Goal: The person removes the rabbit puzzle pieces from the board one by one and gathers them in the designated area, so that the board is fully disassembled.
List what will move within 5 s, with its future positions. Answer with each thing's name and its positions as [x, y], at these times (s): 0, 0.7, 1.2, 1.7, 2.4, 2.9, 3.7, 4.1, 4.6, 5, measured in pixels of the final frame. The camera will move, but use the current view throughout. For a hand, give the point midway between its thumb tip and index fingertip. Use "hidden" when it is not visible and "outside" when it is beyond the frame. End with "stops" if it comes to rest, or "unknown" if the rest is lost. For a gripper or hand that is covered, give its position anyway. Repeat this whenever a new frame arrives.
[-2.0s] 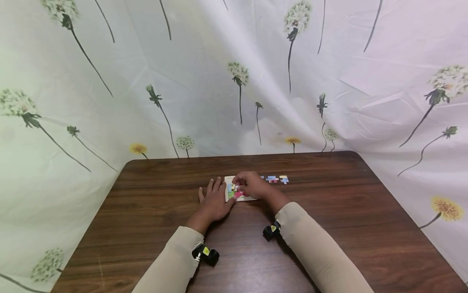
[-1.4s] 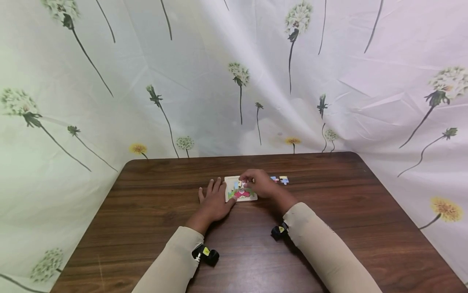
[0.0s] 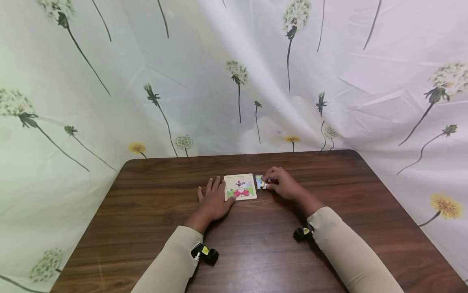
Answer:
right hand: [255, 184] [254, 186] [254, 188] [249, 182] [234, 184] stops

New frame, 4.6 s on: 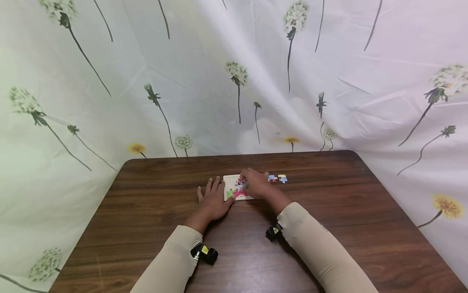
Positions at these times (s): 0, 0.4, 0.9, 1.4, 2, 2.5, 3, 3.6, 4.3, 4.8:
rabbit face puzzle piece: [240, 186] [240, 185] [240, 184] [240, 185] [247, 184] [257, 185] [268, 185] [271, 186] stops
right hand: [230, 186] [230, 186] [231, 186] [230, 183] [240, 185] [250, 186] [261, 186] [264, 186] stops

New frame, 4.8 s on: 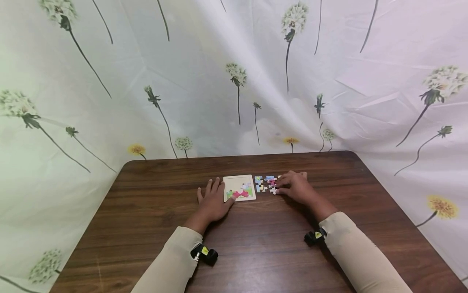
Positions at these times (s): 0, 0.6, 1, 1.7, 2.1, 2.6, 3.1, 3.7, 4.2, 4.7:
right hand: [265, 189] [266, 190] [266, 190] [258, 187] [248, 186] [240, 186] [237, 187] [238, 186] stops

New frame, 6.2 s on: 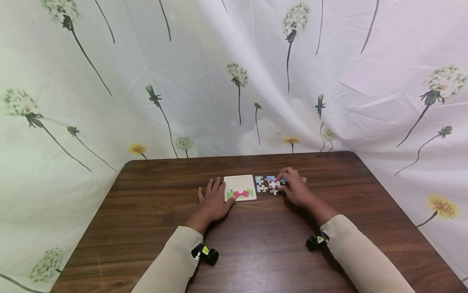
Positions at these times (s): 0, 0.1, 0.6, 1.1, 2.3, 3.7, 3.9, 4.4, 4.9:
white and pale blue puzzle piece: [276, 184] [278, 184] [283, 187] stops
right hand: [268, 184] [270, 184] [276, 186] [277, 188] [272, 186] [235, 185] [231, 186] [225, 190] [224, 194]

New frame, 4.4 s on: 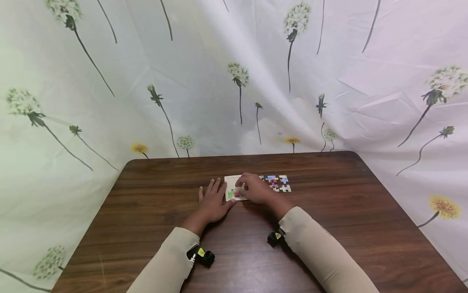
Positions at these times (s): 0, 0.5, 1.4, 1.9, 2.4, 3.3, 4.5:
green corner puzzle piece: [231, 195] [231, 195] [231, 194] [231, 193] [231, 193] [243, 188] [263, 195]
right hand: [226, 190] [225, 193] [225, 193] [225, 193] [225, 192] [237, 188] [256, 195]

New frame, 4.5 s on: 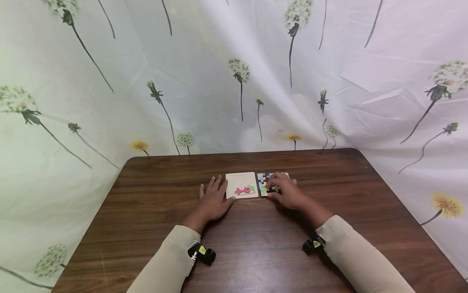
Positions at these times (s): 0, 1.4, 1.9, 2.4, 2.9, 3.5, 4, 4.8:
right hand: [257, 192] [254, 194] [248, 189] [239, 186] stops

